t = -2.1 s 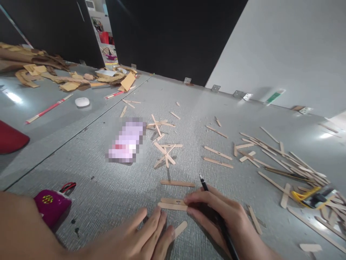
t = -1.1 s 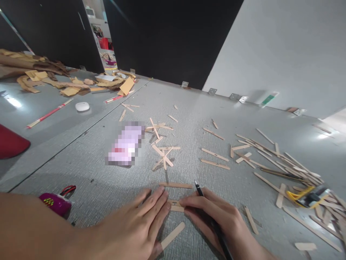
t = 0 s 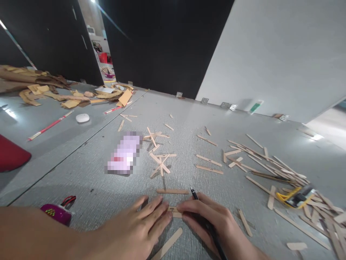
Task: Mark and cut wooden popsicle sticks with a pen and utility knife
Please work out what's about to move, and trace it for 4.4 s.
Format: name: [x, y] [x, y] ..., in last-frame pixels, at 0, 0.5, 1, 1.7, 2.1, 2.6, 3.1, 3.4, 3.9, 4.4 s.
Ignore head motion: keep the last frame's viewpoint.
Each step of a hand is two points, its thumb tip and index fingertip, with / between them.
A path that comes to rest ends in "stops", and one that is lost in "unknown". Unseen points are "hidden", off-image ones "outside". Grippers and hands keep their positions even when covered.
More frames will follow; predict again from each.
black pen: [208, 225] [211, 206] [208, 205] [202, 225] [211, 206] [207, 211] [206, 213] stops
right hand: [189, 217]/[180, 212] [176, 197]/[180, 213] [174, 196]/[180, 212] [178, 213]/[178, 220] [170, 203]/[180, 214] [170, 199]/[185, 219] [170, 200]/[184, 223] stops

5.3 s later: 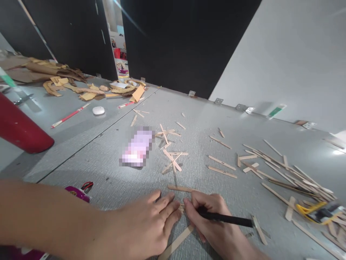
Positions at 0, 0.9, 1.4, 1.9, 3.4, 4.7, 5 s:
black pen: [220, 217] [219, 215] [220, 213] [219, 212] [221, 214] [221, 210] [219, 211]

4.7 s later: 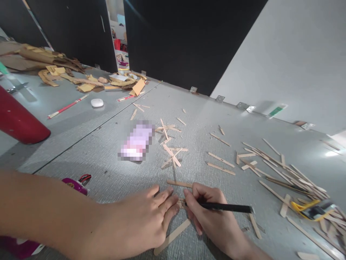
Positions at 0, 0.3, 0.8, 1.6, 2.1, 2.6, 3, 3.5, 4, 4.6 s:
left hand: [165, 223]/[178, 206] [171, 226]/[178, 206] [174, 228]/[178, 204] [174, 219]/[178, 204] [174, 229]/[179, 205] [172, 227]/[179, 206] [166, 225]/[179, 206] [164, 224]/[178, 207] stops

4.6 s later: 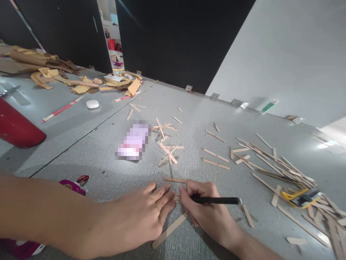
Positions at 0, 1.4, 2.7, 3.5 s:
black pen: [210, 200] [222, 199] [312, 233] [312, 233]
yellow and black utility knife: [303, 197] [303, 197] [303, 197] [301, 204]
pale popsicle stick: [177, 200] [179, 198] [169, 194] [198, 200]
popsicle stick with pen marks: [177, 196] [180, 193] [175, 187] hidden
darker popsicle stick: [178, 180] [178, 180] [179, 179] [190, 181]
yellow pencil: [275, 176] [275, 176] [275, 176] [218, 197]
left hand: [161, 219]/[174, 201] [163, 209]/[173, 200] [153, 194]/[159, 195] [191, 196]/[187, 200]
right hand: [178, 189]/[195, 208] [183, 184]/[195, 204] [303, 194]/[299, 186] [291, 179]/[299, 179]

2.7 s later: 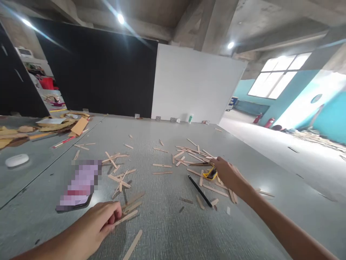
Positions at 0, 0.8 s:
pale popsicle stick: [126, 217] [145, 207]
yellow pencil: [199, 165] [176, 197]
left hand: [110, 227]/[116, 224] [138, 206]/[137, 212]
right hand: [209, 167]/[207, 163] [204, 161]/[208, 159]

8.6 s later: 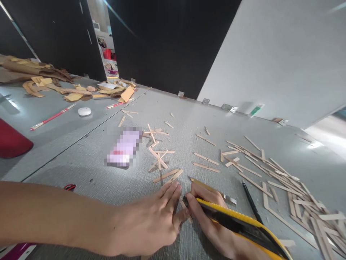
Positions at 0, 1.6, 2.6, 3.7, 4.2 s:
pale popsicle stick: [185, 209] [186, 212] [180, 212] [175, 206] [176, 203]
left hand: [163, 235]/[187, 207] [174, 231]/[188, 205] [177, 234]/[185, 213] [177, 222]/[179, 208] [177, 222]/[177, 213]

